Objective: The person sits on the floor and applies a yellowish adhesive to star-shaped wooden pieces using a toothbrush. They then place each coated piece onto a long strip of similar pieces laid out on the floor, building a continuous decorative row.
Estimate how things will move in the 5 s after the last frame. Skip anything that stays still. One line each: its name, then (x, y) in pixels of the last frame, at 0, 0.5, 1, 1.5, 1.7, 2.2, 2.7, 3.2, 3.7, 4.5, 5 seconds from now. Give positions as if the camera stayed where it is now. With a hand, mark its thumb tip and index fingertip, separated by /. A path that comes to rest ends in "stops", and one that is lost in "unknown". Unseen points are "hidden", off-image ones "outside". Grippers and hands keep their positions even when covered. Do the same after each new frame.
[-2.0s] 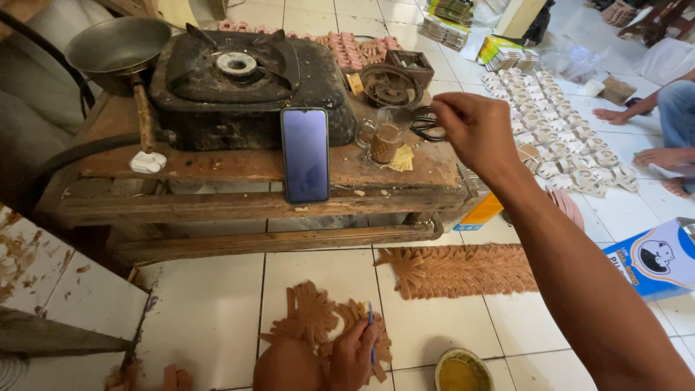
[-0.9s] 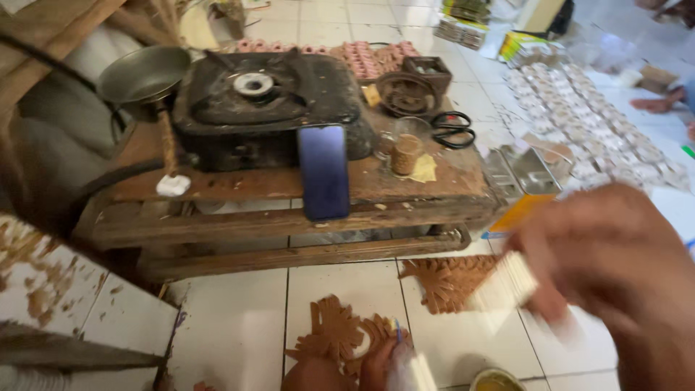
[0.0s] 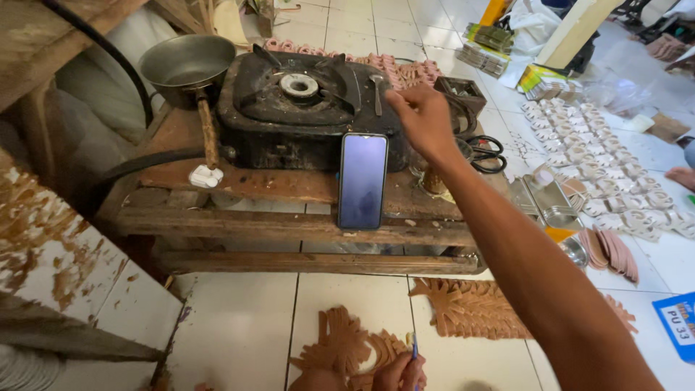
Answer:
blue toothbrush: (414, 350) (434, 390) outside outside outside outside outside outside outside outside outside
tan star-shaped cutout: (339, 341) (339, 341) (339, 341) (339, 341) (336, 339) (343, 348) (384, 380) outside outside outside outside
left hand: (423, 349)/(427, 355) (436, 388)/(442, 377) outside/(432, 387) (379, 349)/(371, 335) (352, 332)/(343, 318) (339, 340)/(333, 330) outside outside outside outside outside
right hand: (386, 92)/(389, 93) outside/(446, 381) outside outside outside outside outside outside outside outside outside

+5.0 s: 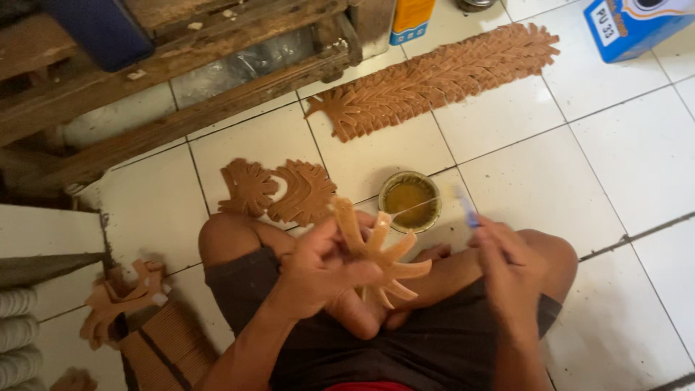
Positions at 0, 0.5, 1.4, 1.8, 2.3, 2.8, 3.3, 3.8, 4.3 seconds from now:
blue toothbrush: (469, 212) (427, 251) (424, 207) (449, 211) (450, 240) (444, 238) (548, 230) (450, 242) (456, 238)
tan star-shaped cutout: (375, 258) (371, 265) (339, 232) (333, 239) (361, 241) (358, 246) (353, 227) (360, 231) (353, 231)
left hand: (371, 269)/(378, 238) (376, 268)/(389, 249) (355, 261)/(360, 245) (352, 259)/(352, 239) (379, 256)/(388, 237) (372, 257)/(385, 234) (373, 238)/(374, 212) (379, 238)/(384, 208) (373, 237)/(377, 207)
right hand: (482, 233)/(478, 215) (446, 267)/(439, 248) (438, 215)/(436, 205) (467, 226)/(465, 212) (465, 260)/(464, 239) (455, 258)/(452, 241) (552, 243)/(543, 223) (461, 261)/(457, 244) (461, 261)/(459, 241)

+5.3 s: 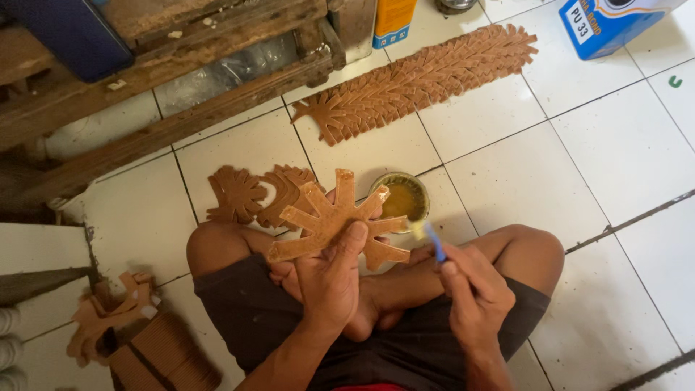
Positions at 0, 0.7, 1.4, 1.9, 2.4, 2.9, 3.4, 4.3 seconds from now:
blue toothbrush: (435, 243) (432, 250) (429, 233) (424, 231) (425, 240) (443, 211) (477, 205) (463, 208)
tan star-shaped cutout: (337, 223) (347, 224) (322, 210) (324, 206) (324, 205) (325, 208) (276, 164) (313, 126)
left hand: (358, 231)/(344, 191) (365, 232)/(367, 203) (353, 219)/(356, 209) (356, 219)/(359, 208) (356, 219)/(356, 206) (359, 223)/(354, 193) (278, 172)/(280, 169) (304, 129)/(305, 134)
right hand: (444, 258)/(440, 238) (420, 263)/(420, 256) (435, 253)/(433, 235) (437, 254)/(434, 237) (442, 255)/(439, 240) (457, 228)/(452, 222) (479, 209)/(471, 203) (467, 216)/(460, 211)

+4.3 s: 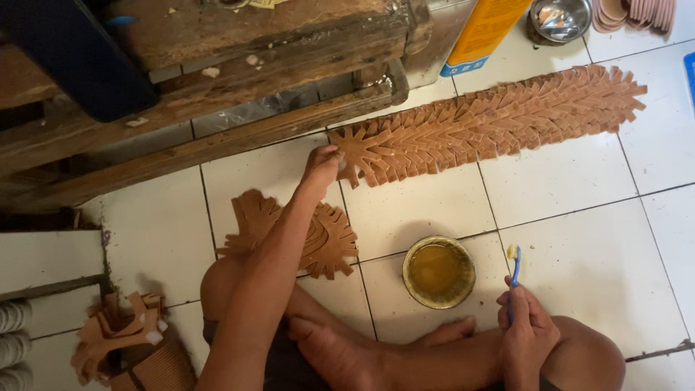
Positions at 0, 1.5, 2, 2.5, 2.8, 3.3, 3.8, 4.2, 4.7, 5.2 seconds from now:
blue toothbrush: (515, 278) (505, 270) (488, 265) (479, 259) (482, 259) (474, 264) (458, 266) (636, 324) (479, 367) (499, 370)
tan star-shaped cutout: (329, 239) (329, 239) (327, 239) (339, 240) (341, 245) (341, 245) (347, 241) (364, 272) outside outside
stack of brown star-shaped cutouts: (328, 243) (328, 243) (323, 257) (331, 275) (342, 293) stops
left hand: (345, 147)/(344, 151) (334, 172)/(332, 169) (319, 216)/(306, 212) (352, 255)/(328, 216) (280, 212)/(269, 209) (299, 215)/(293, 210) (358, 263)/(345, 238) (377, 280)/(381, 273) (415, 383)/(430, 337) (417, 387)/(432, 341)
right hand: (519, 290)/(510, 280) (508, 286)/(501, 276) (494, 283)/(491, 268) (487, 276)/(485, 261) (489, 277)/(487, 264) (483, 281)/(482, 265) (467, 281)/(467, 269) (651, 358)/(650, 338) outside/(499, 369) outside/(513, 373)

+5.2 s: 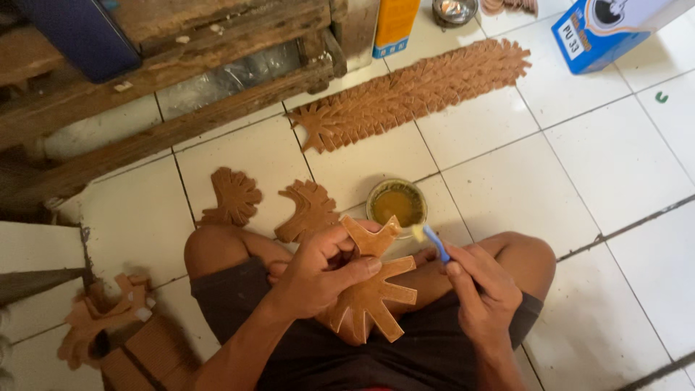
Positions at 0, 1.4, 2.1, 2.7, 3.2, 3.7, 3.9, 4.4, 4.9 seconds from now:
blue toothbrush: (437, 244) (454, 225) (440, 219) (424, 246) (429, 245) (429, 245) (422, 240) (438, 239) (410, 214)
tan star-shaped cutout: (369, 282) (369, 256) (358, 252) (360, 249) (366, 253) (349, 237) (347, 239) (346, 233) (326, 239)
left hand: (375, 264)/(383, 232) (368, 257)/(375, 253) (376, 269)/(381, 255) (380, 266)/(387, 246) (384, 270)/(391, 247) (371, 247)/(383, 231) (370, 243)/(381, 228) (365, 237)/(370, 219) (324, 236)/(335, 222)
right hand: (449, 261)/(446, 242) (472, 248)/(470, 232) (458, 242)/(457, 224) (440, 264)/(437, 246) (450, 268)/(445, 253) (445, 266)/(441, 249) (434, 260)/(434, 242) (454, 262)/(450, 245) (421, 225)/(421, 216)

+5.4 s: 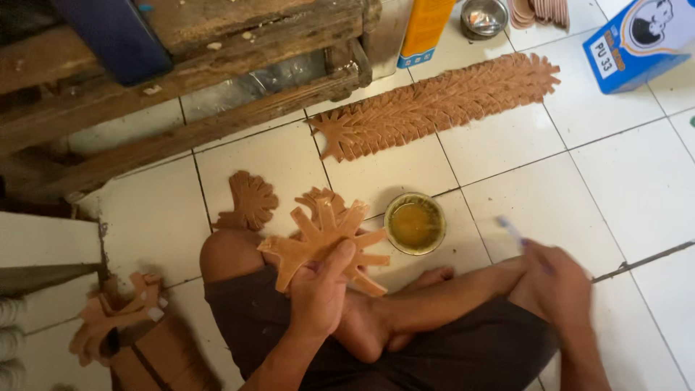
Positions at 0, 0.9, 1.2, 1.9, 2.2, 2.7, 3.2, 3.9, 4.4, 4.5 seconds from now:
blue toothbrush: (517, 236) (465, 262) (504, 241) (452, 253) (474, 236) (456, 252) (440, 260) (445, 250) (451, 266) (444, 255)
tan star-shaped cutout: (324, 245) (359, 245) (351, 239) (364, 233) (365, 235) (357, 218) (354, 216) (358, 220) (352, 216) (358, 217)
left hand: (345, 249)/(348, 234) (385, 251)/(389, 235) (383, 247)/(388, 229) (392, 240)/(396, 217) (393, 244)/(379, 205) (382, 236)/(388, 229) (379, 230)/(387, 226) (386, 235)/(394, 226) (378, 229)/(389, 225) (384, 234)/(390, 226)
right hand: (526, 249)/(527, 237) (473, 283)/(472, 265) (501, 259)/(496, 240) (466, 282)/(465, 263) (483, 265)/(479, 249) (463, 276)/(457, 256) (450, 280)/(450, 260) (458, 273)/(457, 255) (459, 284)/(457, 266) (462, 278)/(460, 263)

